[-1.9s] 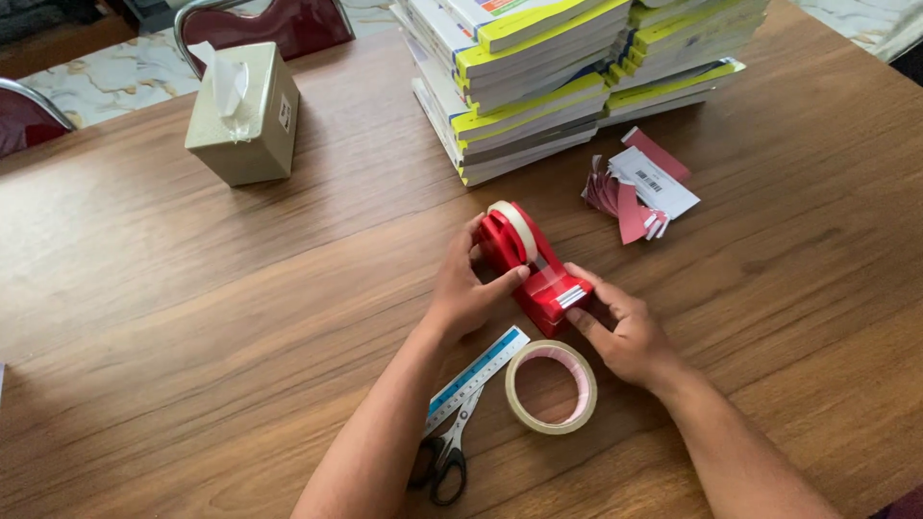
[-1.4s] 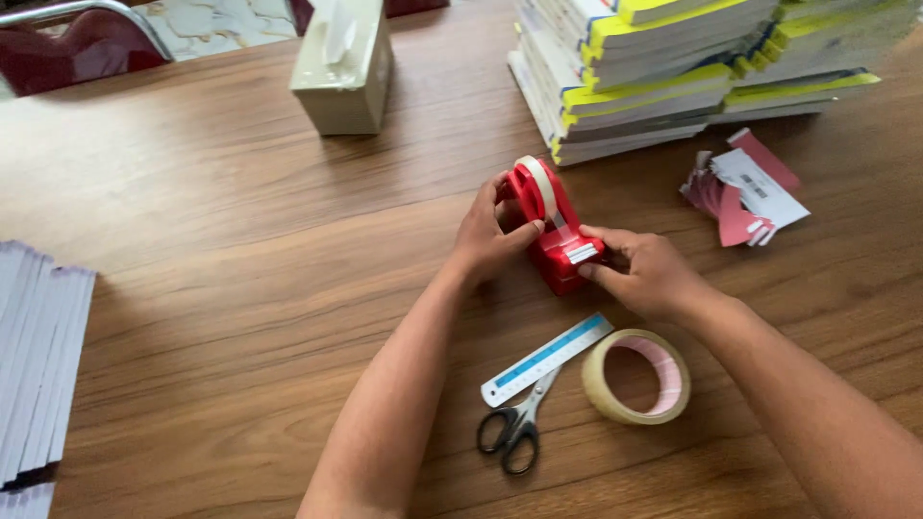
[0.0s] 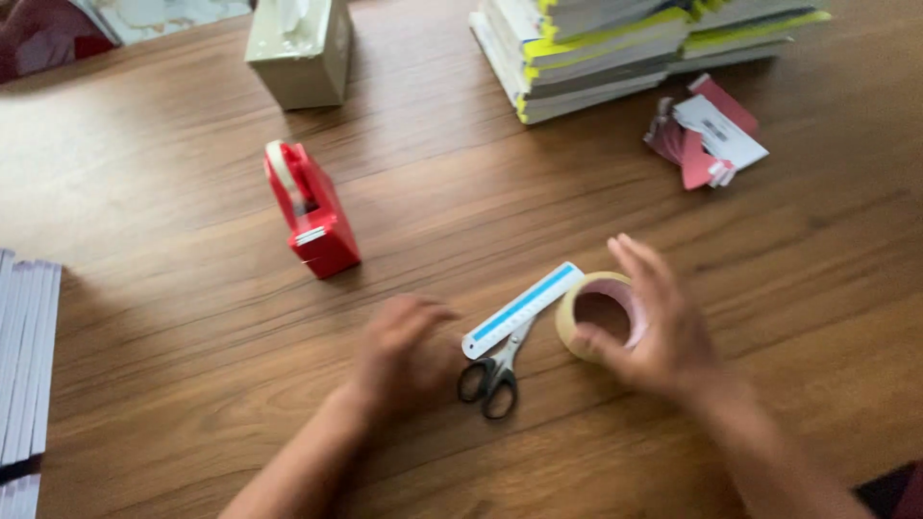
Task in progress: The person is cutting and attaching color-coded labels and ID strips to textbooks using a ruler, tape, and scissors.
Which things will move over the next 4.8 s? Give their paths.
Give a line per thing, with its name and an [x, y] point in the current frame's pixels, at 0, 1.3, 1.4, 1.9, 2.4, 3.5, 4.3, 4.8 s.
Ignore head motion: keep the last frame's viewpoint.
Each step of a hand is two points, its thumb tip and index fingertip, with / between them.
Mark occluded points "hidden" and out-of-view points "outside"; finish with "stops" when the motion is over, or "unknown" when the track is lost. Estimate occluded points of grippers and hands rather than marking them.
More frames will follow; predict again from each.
white and blue ruler: [522, 308] [418, 282] [400, 275] [394, 258] stops
black-handled scissors: [499, 369] [493, 336] [481, 331] [417, 257] [424, 267] stops
roll of clear packing tape: [600, 316] [514, 242] stops
single pink paper strip: [725, 102] [725, 102] [725, 102] [725, 102] [725, 102] [725, 102] [737, 104] [766, 99]
left hand: [457, 346]/[457, 319] [436, 320]/[427, 288] [419, 314]/[409, 286] [402, 308]/[401, 289] [456, 314]/[449, 296] [733, 220]/[713, 146] [758, 204]/[722, 126] [660, 158]/[659, 133]
right hand: [576, 337]/[615, 245] [502, 389]/[488, 369] [485, 381]/[472, 361] [419, 297]/[405, 280] [548, 279]/[564, 219] [773, 166]/[782, 148] [759, 124]/[759, 133] [774, 132]/[789, 130]

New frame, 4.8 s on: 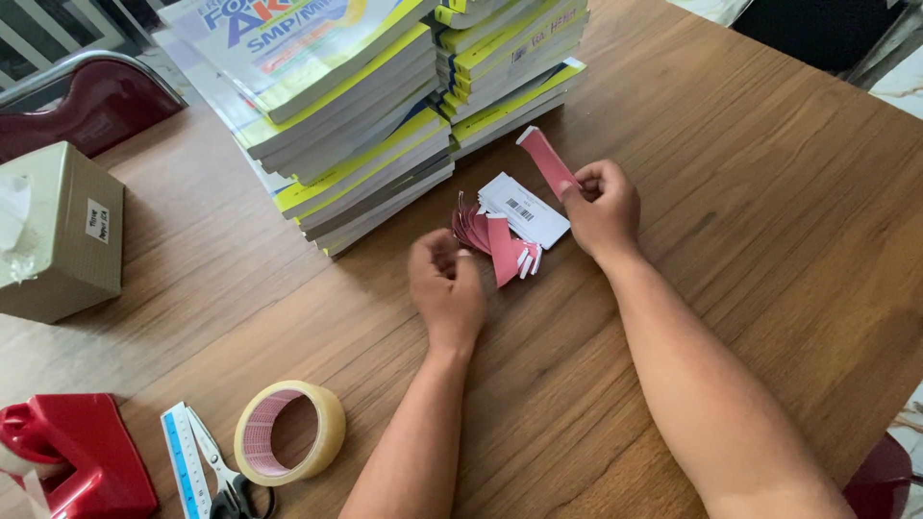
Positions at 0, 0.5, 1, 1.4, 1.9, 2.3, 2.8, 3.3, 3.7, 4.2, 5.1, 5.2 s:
pile of pink paper strips: [498, 242] [498, 242] [502, 250] [486, 243] [499, 258] [524, 311] [534, 351] stops
stack of white barcode labels: [522, 211] [522, 211] [520, 213] [516, 208] [534, 233] [584, 299] [612, 311] [622, 296] stops
single pink paper strip: [548, 161] [496, 231] [502, 247] [476, 247] [482, 260] [505, 309] [527, 355] stops
Fokus AKM textbook: [303, 37] [303, 37] [303, 37] [303, 37] [303, 37] [303, 37] [303, 37] [303, 37] [295, 37] [238, 270] outside outside
left hand: [462, 256]/[450, 232] [473, 261]/[463, 243] [544, 284]/[512, 246] [541, 289]/[523, 256] [533, 320]/[530, 289] [564, 384]/[558, 346] [556, 438]/[520, 355] [373, 291]/[332, 222] [406, 301]/[382, 246] [389, 331]/[356, 280] outside outside
right hand: [565, 192]/[578, 186] [523, 244]/[526, 233] [540, 221]/[540, 202] [525, 241]/[517, 212] [547, 276]/[532, 258] [596, 345]/[580, 324] [628, 338]/[642, 296] [332, 236]/[320, 183] [261, 187]/[271, 112] [216, 452]/[226, 410] outside outside

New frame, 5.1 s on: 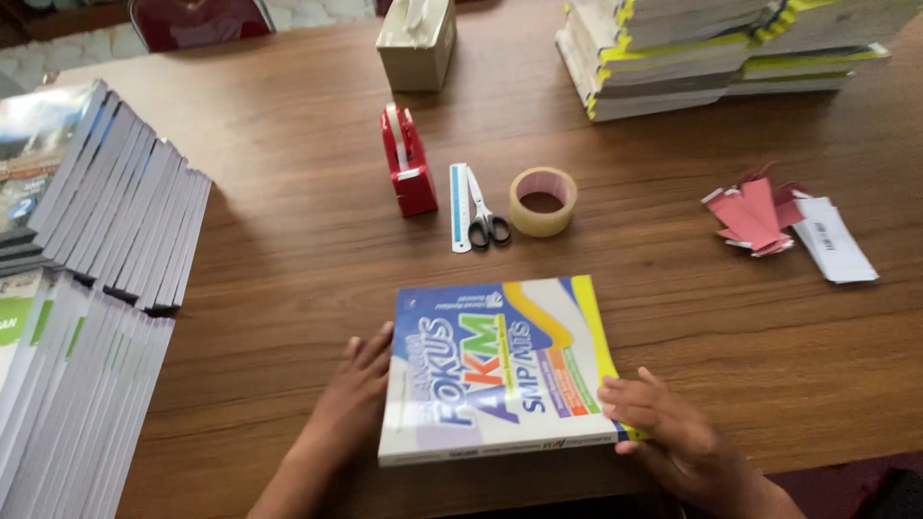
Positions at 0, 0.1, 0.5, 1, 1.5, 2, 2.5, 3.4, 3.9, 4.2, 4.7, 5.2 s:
single pink paper strip: [741, 221] [741, 221] [741, 221] [741, 221] [741, 221] [741, 221] [741, 221] [737, 190] [755, 183] [738, 165] [605, 197] [468, 205]
Fokus AKM textbook: [500, 368] [506, 359] [512, 341] [507, 324] [507, 301] [494, 269] stops
left hand: [400, 396]/[410, 353] [392, 390]/[400, 348] [484, 400]/[468, 323] [515, 366]/[477, 271] [514, 333]/[470, 246] [503, 349]/[481, 229] [576, 295]/[577, 222] [723, 189]/[725, 178] [753, 172]/[751, 167] [712, 137]/[710, 137] [602, 182]/[591, 185] [460, 188]/[468, 194]
right hand: [617, 452]/[605, 415] [614, 449]/[602, 409] [577, 360]/[576, 295] [525, 297]/[525, 237] [523, 273]/[523, 215] [522, 245]/[526, 199] [640, 216]/[645, 193] [740, 201]/[749, 184] [744, 191]/[751, 176] [747, 173]/[759, 179] [617, 216]/[613, 234] [513, 209]/[512, 200]

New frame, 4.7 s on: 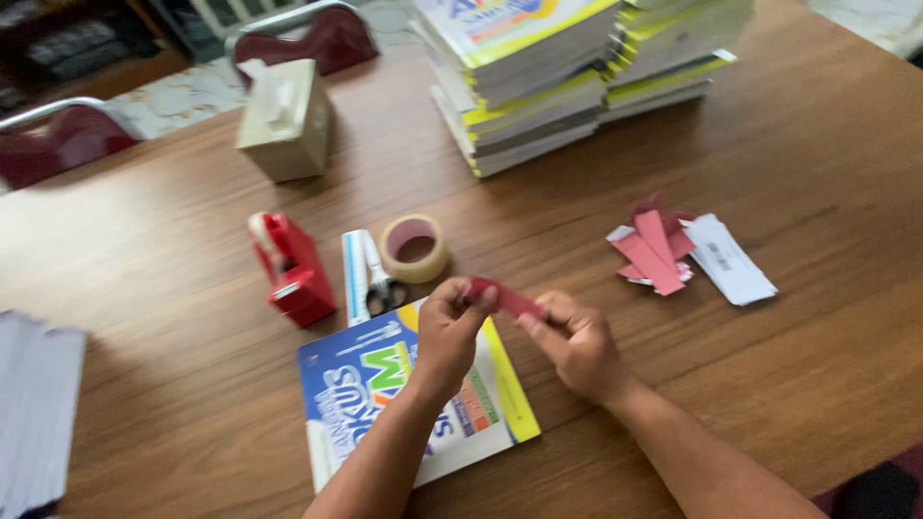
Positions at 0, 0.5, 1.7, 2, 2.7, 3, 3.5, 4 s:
black-handled scissors: [379, 283] [379, 283] [430, 267] [429, 265] [440, 266] [423, 275] [428, 269] [399, 288]
single pink paper strip: [506, 300] [365, 337] [365, 317] [361, 312] [356, 312] [377, 316] [351, 302] [316, 291]
left hand: [496, 290]/[489, 291] [353, 320]/[363, 325] [372, 328]/[367, 313] [362, 323]/[364, 307] [361, 320]/[349, 290] [374, 331]/[365, 300] [366, 314]/[361, 305] [339, 279]/[350, 282]
right hand: [522, 319]/[523, 337] [418, 325]/[417, 312] [435, 272]/[448, 266] [411, 280]/[417, 276] [405, 290]/[425, 285] [391, 307]/[412, 292] [393, 295]/[409, 289] [376, 320]/[387, 305]

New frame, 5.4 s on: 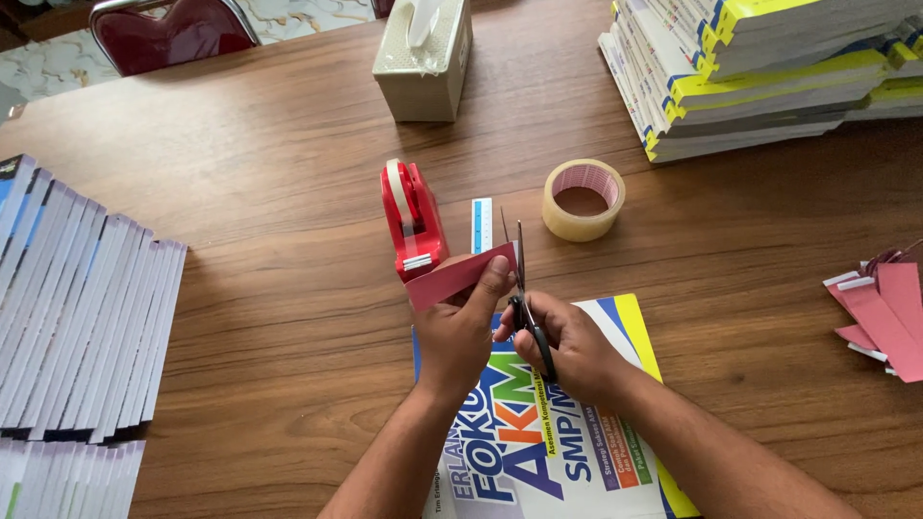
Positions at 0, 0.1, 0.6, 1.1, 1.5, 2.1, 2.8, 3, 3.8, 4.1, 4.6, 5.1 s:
single pink paper strip: [460, 275] [460, 275] [461, 274] [458, 272] [458, 271] [458, 263] [454, 251] [436, 237] [470, 238] [474, 242] [472, 238] [469, 231]
left hand: [499, 272]/[487, 254] [496, 269]/[484, 251] [499, 266]/[487, 256] [498, 264]/[486, 252] [496, 262]/[486, 249] [497, 262]/[482, 251] [485, 262]/[480, 257] [466, 250]/[470, 249] [486, 257]/[481, 260] stops
right hand: [512, 337]/[500, 330] [511, 339]/[499, 330] [510, 335]/[504, 331] [506, 330]/[508, 342] [505, 328]/[513, 345] [505, 327]/[515, 344] [511, 316]/[512, 327] [501, 348]/[506, 340] [498, 346]/[498, 346] stops

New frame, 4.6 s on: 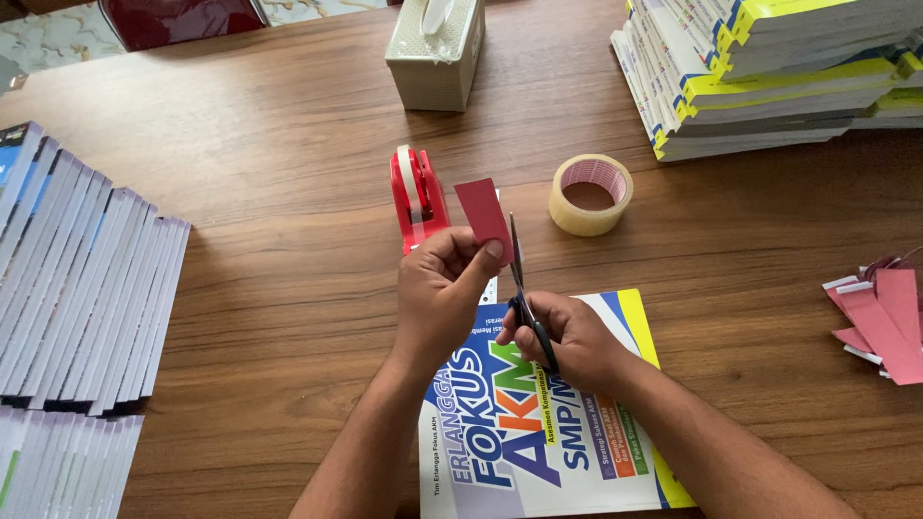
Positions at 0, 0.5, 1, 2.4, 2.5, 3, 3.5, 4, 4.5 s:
single pink paper strip: [485, 221] [482, 214] [480, 213] [473, 210] [472, 210] [473, 210] [475, 226] [502, 239] [502, 239]
left hand: [500, 246]/[496, 248] [498, 240]/[498, 249] [496, 238]/[496, 253] [489, 235]/[489, 250] [489, 235]/[492, 250] [491, 237]/[491, 249] [489, 236]/[489, 256] [510, 250]/[507, 264] [511, 252]/[505, 267]

